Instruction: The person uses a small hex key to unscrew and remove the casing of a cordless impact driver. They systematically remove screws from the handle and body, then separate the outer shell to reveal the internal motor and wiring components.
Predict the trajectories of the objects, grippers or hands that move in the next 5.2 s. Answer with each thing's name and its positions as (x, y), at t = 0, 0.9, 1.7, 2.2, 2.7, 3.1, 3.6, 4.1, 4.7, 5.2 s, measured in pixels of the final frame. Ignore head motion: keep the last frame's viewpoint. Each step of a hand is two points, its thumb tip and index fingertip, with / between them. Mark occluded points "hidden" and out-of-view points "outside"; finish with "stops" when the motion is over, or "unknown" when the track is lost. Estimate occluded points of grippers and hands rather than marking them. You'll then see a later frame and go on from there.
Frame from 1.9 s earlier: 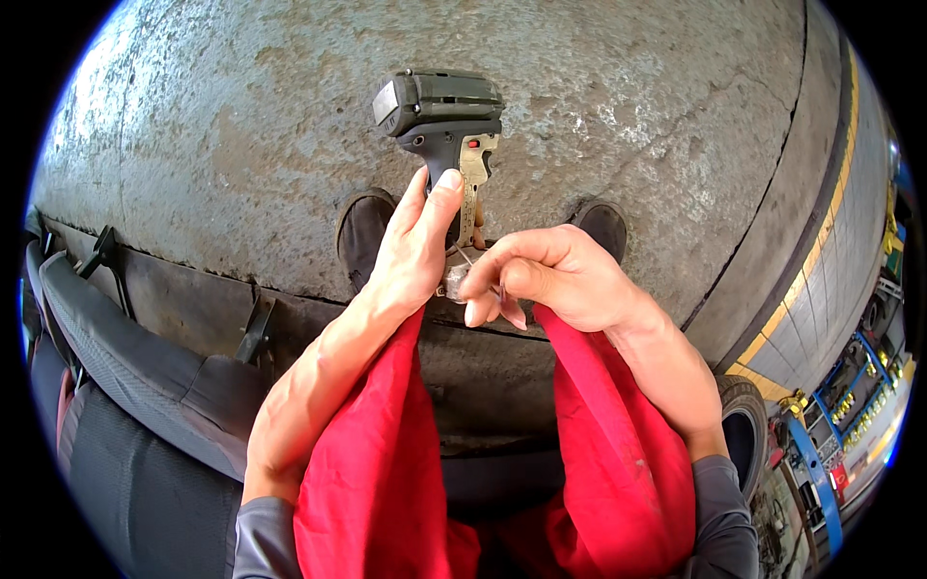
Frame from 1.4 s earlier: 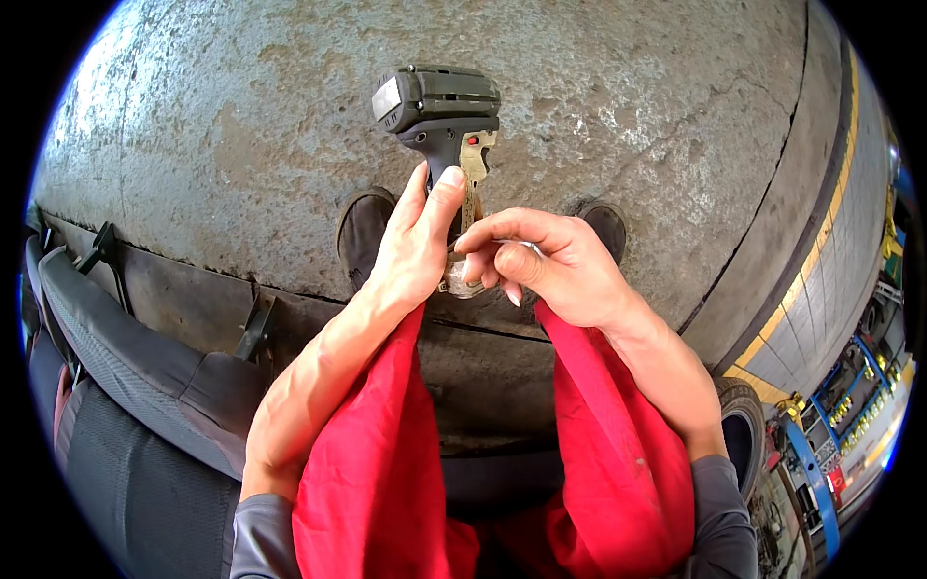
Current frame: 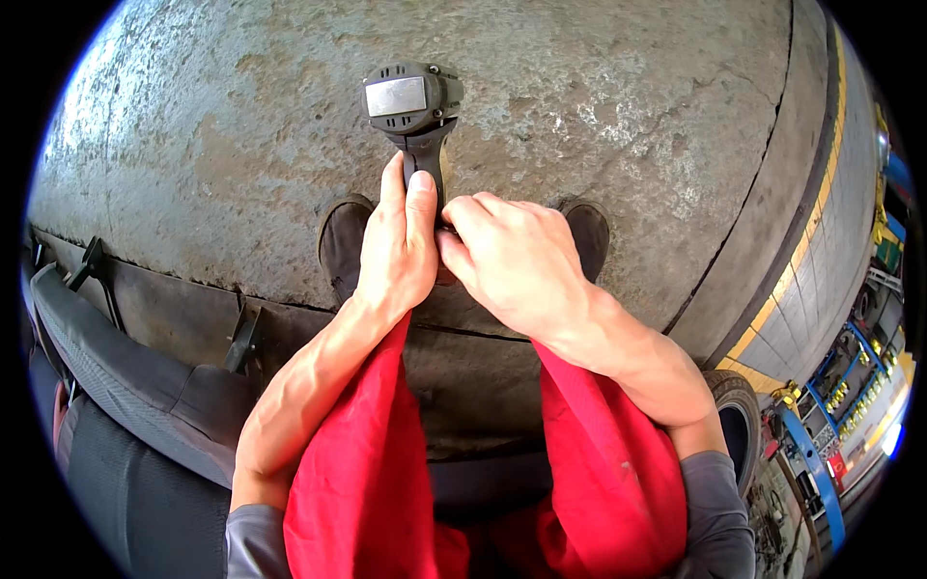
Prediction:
cordless impact driver: (423, 153) (402, 147) (389, 158) (396, 153) stops
small metal hex key: hidden (569, 202) (490, 213) (462, 241) (450, 226) (448, 226) (445, 223) (435, 226) (425, 227) (432, 233)
left hand: (423, 175)/(412, 157) (402, 163)/(405, 159) (375, 159)/(408, 162) (403, 161)/(418, 162) stops
right hand: (450, 237)/(470, 232) (554, 168)/(552, 146) (504, 218)/(470, 195) (465, 248)/(449, 235) (462, 218)/(446, 215) (455, 220)/(439, 222) (446, 226)/(432, 217) (470, 208)/(425, 221) (459, 202)/(440, 221) (459, 214)/(445, 234)

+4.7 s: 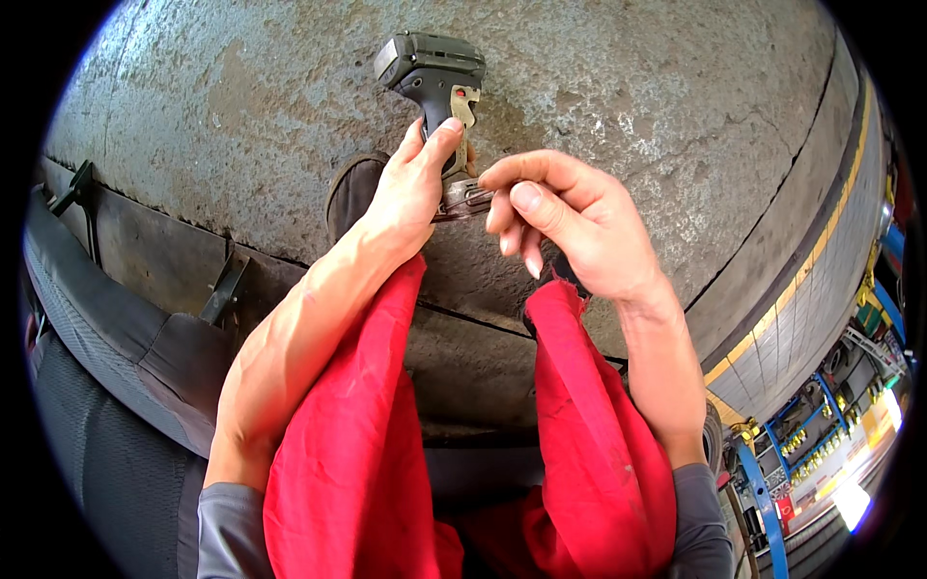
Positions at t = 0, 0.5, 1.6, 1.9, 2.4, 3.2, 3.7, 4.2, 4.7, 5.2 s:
cordless impact driver: (443, 113) (442, 113) (451, 114) (451, 113) (451, 113) (440, 115) (433, 115) (423, 120) (420, 117) (425, 126)
small metal hex key: (478, 197) (483, 205) hidden hidden hidden hidden (587, 177) (545, 170) (539, 160) (510, 181)
left hand: (451, 123)/(458, 123) (449, 122)/(458, 125) (460, 136)/(459, 118) (464, 135)/(461, 121) (462, 138)/(457, 117) (447, 134)/(449, 122) (438, 134)/(442, 123) (418, 138)/(439, 141) (415, 129)/(439, 133) (439, 150)/(443, 149)
right hand: (523, 179)/(492, 195) (519, 191)/(493, 209) (497, 230)/(496, 218) (486, 226)/(491, 220) (497, 213)/(501, 203) (580, 169)/(584, 166) (581, 187)/(558, 156) (588, 180)/(532, 161) (596, 145)/(544, 156) (537, 158)/(522, 186)

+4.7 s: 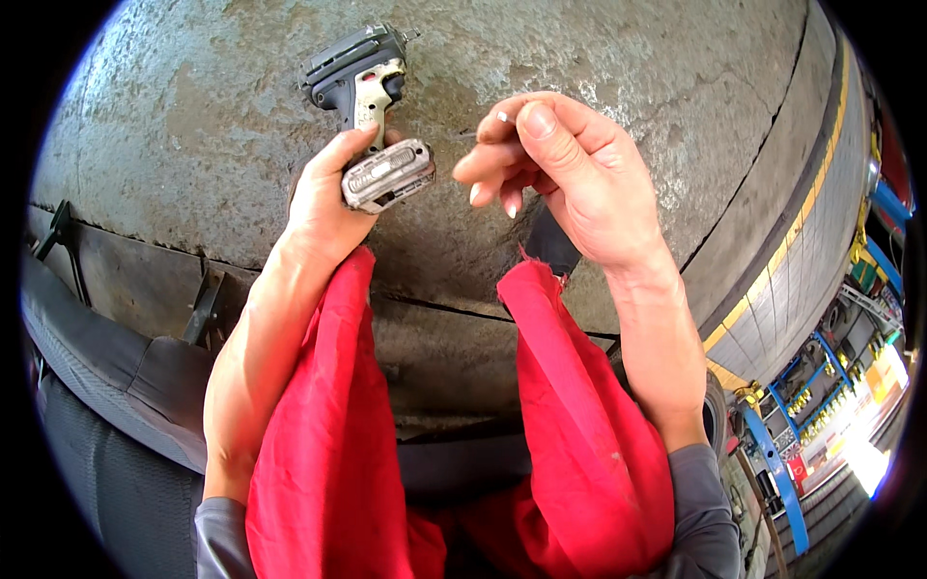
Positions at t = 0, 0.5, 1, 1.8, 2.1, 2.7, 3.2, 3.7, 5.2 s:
small metal hex key: (472, 135) (454, 163) (432, 183) (437, 183) (443, 169) hidden hidden hidden (422, 180)
left hand: (361, 123)/(387, 123) (389, 141)/(394, 139) stops
right hand: (531, 109)/(480, 130) (480, 134)/(469, 166) (448, 160)/(440, 184) (430, 158)/(451, 183) (421, 169)/(435, 172) (415, 160)/(438, 198) (439, 155)/(425, 187) (435, 159)/(428, 191) (441, 166)/(433, 188)

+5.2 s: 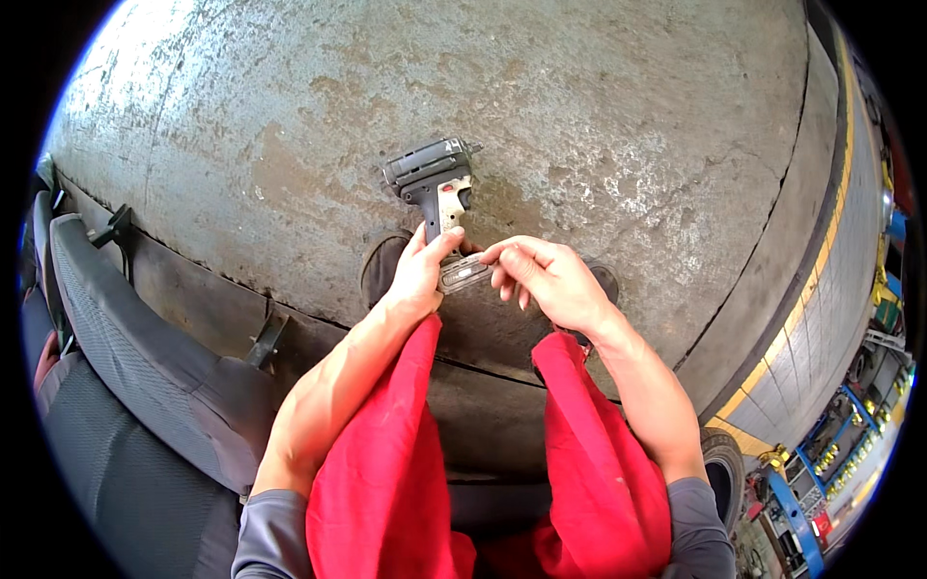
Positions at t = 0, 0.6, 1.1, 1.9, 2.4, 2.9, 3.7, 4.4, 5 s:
small metal hex key: (482, 265) (489, 260) (494, 257) (490, 267) (501, 261) (500, 262) (499, 263) (492, 248) (551, 177)
left hand: (456, 231)/(457, 224) (459, 231)/(460, 224) (461, 229)/(462, 223) (461, 229)/(460, 225) (458, 227)/(463, 224) (459, 228)/(455, 215) (413, 200)/(456, 207) (396, 189)/(447, 196) (393, 183)/(447, 189)
right hand: (498, 256)/(490, 272) (496, 244)/(497, 272) (503, 248)/(497, 253) (503, 252)/(489, 267) (505, 265)/(493, 258) (518, 240)/(511, 238) (478, 280)/(476, 245) (457, 264)/(460, 224) (520, 180)/(498, 172)

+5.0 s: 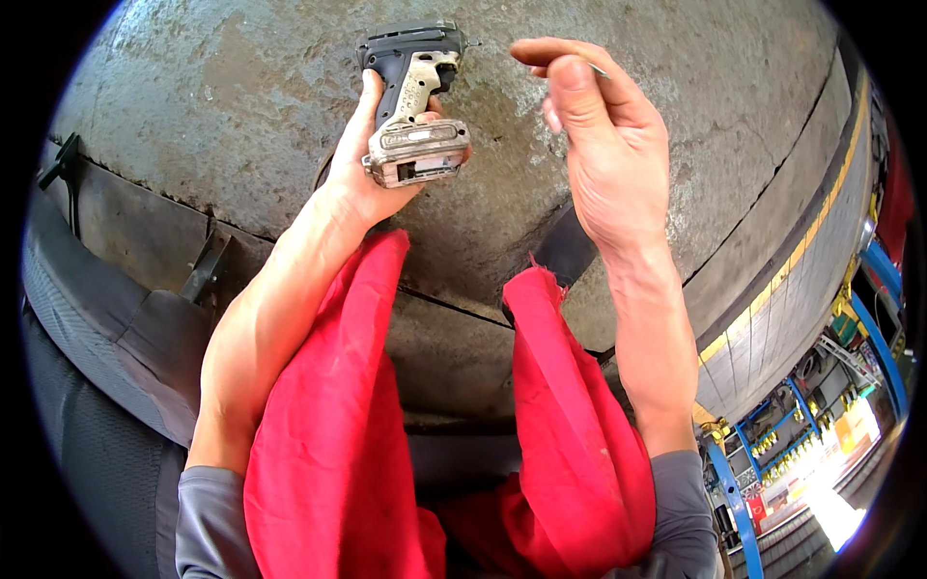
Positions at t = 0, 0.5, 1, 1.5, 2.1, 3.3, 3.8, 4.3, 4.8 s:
cordless impact driver: (407, 94) (403, 80) (408, 91) (408, 105) (411, 104) (463, 92) (457, 113) (459, 108) (451, 111)
small metal hex key: (597, 71) (468, 93) (470, 80) (486, 122) (484, 132) (520, 180) (476, 194) (492, 207) (484, 204)
left hand: (368, 73)/(434, 85) (369, 73)/(425, 63) (375, 78)/(430, 80) (377, 90)/(435, 104) (379, 95)/(433, 105) (428, 77)/(489, 110) (457, 149)/(412, 137) (450, 186)/(444, 143) (447, 200)/(456, 168)
right hand: (556, 64)/(523, 53) (504, 30)/(488, 23) (505, 38)/(489, 26) (492, 118)/(483, 102) (472, 138)/(458, 130) (515, 180)/(492, 175) (495, 198)/(477, 204) (487, 215)/(480, 196) (495, 221)/(490, 200)

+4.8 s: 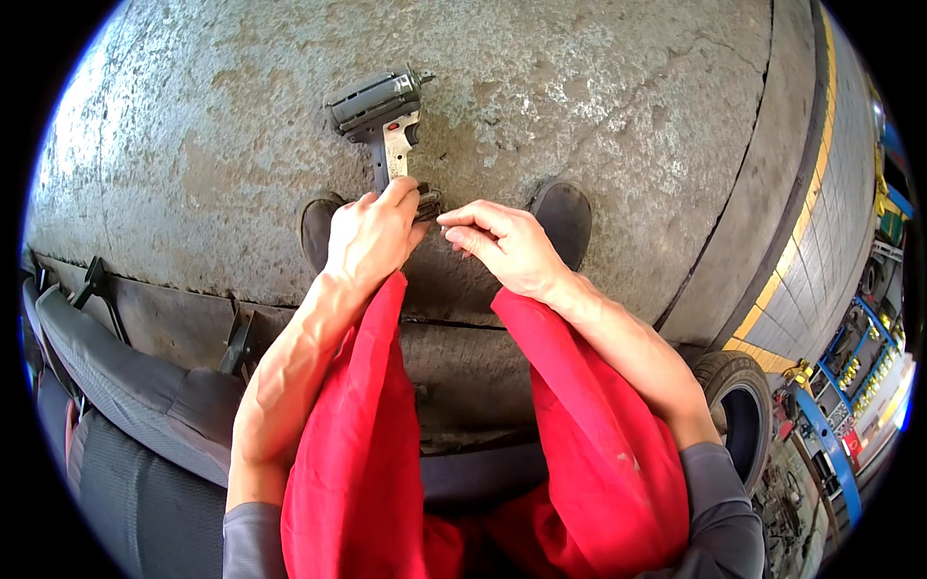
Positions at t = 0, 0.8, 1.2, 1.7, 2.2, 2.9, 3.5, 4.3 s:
small metal hex key: (439, 224) (435, 235) (434, 231) (439, 238) (435, 225) (425, 237) (432, 226) (433, 223)
left hand: (415, 230)/(413, 198) (414, 234)/(411, 202) (416, 235)/(413, 202) (417, 234)/(413, 203) (408, 175)/(360, 153) (402, 173)/(357, 167) (408, 173)/(362, 162) (413, 181)/(366, 162)
right hand: (453, 237)/(445, 218) (441, 244)/(431, 228) (441, 226)/(439, 226) (444, 236)/(431, 225) (436, 234)/(441, 229) (430, 251)/(427, 228) (441, 239)/(438, 221) (440, 228)/(438, 219)

